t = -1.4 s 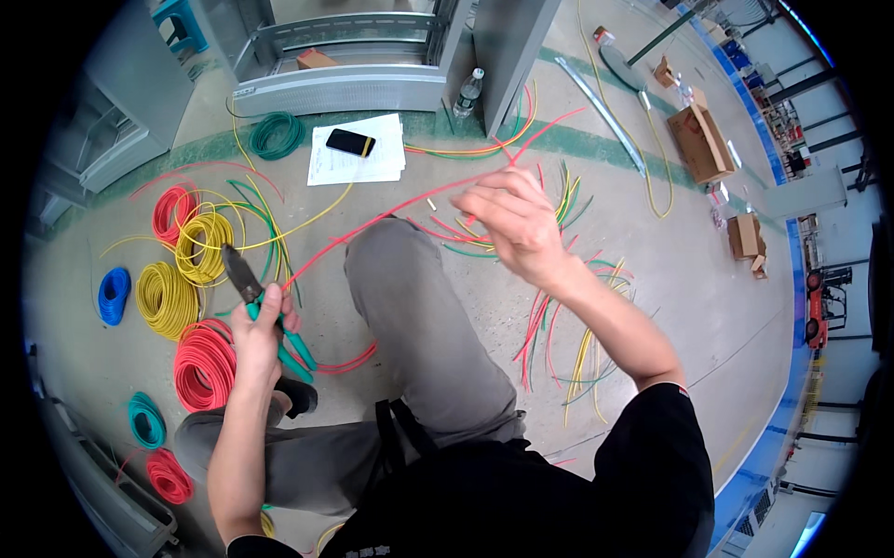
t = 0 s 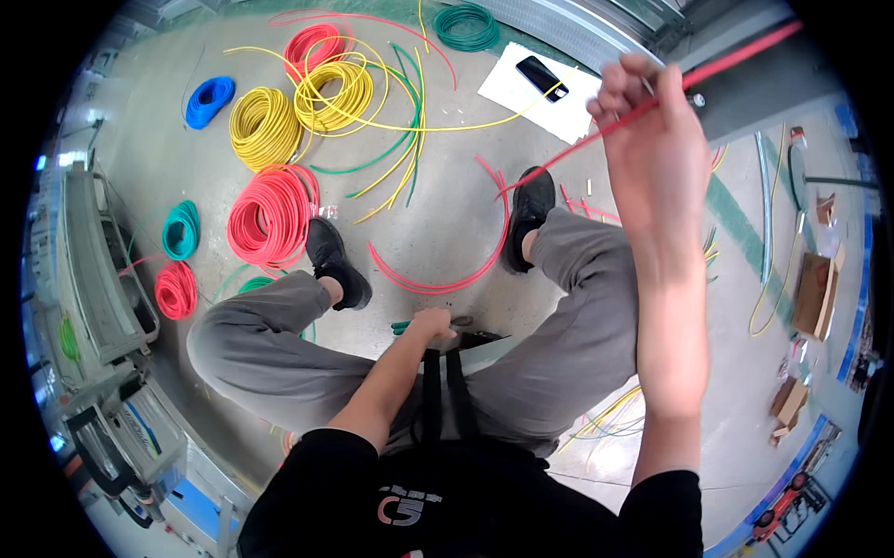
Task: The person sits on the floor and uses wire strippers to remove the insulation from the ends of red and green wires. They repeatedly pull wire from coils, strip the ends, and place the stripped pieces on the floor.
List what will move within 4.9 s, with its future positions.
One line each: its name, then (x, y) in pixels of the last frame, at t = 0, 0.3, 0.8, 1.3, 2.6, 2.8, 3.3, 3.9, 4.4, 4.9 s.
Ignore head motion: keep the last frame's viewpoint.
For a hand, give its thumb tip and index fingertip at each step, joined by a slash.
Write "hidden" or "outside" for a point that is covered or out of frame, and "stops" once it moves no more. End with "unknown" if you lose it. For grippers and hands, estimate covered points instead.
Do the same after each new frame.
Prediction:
green-handled wire strippers: (430, 326) (431, 330) (431, 330) (431, 330) (431, 330) (431, 330) (431, 330) (431, 330) (434, 299) (340, 180)
single red wire piece: (615, 126) (594, 129) (524, 99) (422, 137) (327, 142) (346, 181) (355, 199) (387, 156) (418, 134) (407, 104)
pair of curved red wire pieces: (458, 285) (458, 285) (436, 202) (305, 336) (282, 285) (290, 274) (331, 277) (380, 266) (381, 135) (362, 250)
left hand: (447, 327)/(440, 317) (435, 294)/(433, 289) (409, 217)/(401, 221) (399, 182)/(421, 209) (250, 182)/(267, 162) (280, 184)/(291, 195) (283, 124)/(355, 126) (437, 307)/(437, 301) (444, 301)/(438, 291) (357, 193)/(367, 162)
right hand: (676, 68)/(633, 55) (682, 76)/(637, 54) (561, 40)/(517, 44) (559, 64)/(535, 74) (390, 153)/(385, 143) (375, 193)/(382, 189) (354, 222)/(375, 226) (377, 185)/(377, 170) (394, 156)/(390, 134) (377, 114)/(374, 94)

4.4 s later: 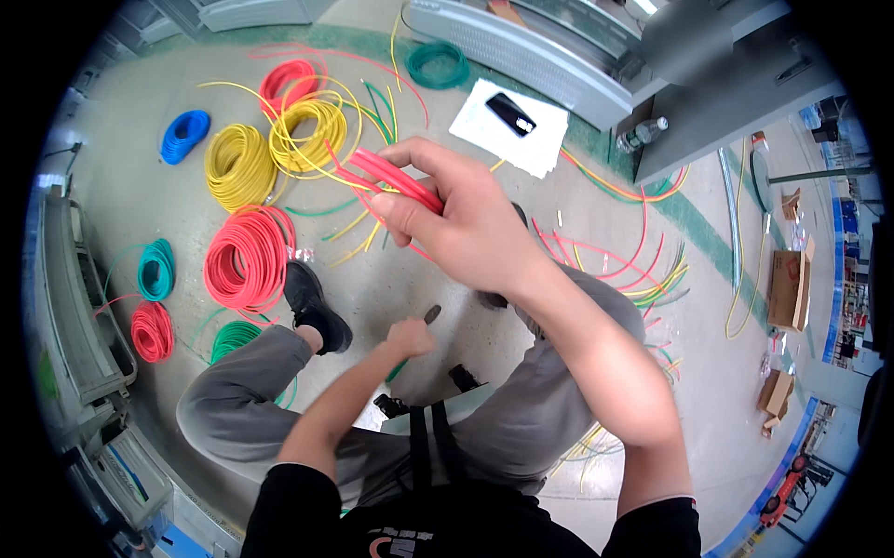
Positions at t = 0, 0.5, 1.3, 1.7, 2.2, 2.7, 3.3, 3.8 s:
green-handled wire strippers: (413, 339) (319, 232) (313, 228) (294, 229) (318, 227) (319, 231) (320, 235) (316, 242)
single red wire piece: (405, 184) (391, 153) (383, 165) (388, 157) (383, 213) (385, 201) (384, 209) (391, 218)
pair of curved red wire pieces: (391, 198) (429, 265) (406, 282) (412, 274) (401, 311) (412, 298) (405, 302) (403, 302)
left hand: (424, 340)/(417, 330) (342, 240)/(350, 209) (333, 252)/(344, 227) (324, 237)/(334, 208) (334, 254)/(351, 215) (343, 258)/(360, 221) (342, 262)/(359, 221) (343, 261)/(353, 240)
right hand: (382, 207)/(377, 185) (363, 164)/(358, 142) (366, 180)/(355, 157) (366, 174)/(357, 151) (360, 182)/(353, 193) (362, 200)/(360, 179) (354, 205)/(355, 180) (361, 186)/(361, 172)

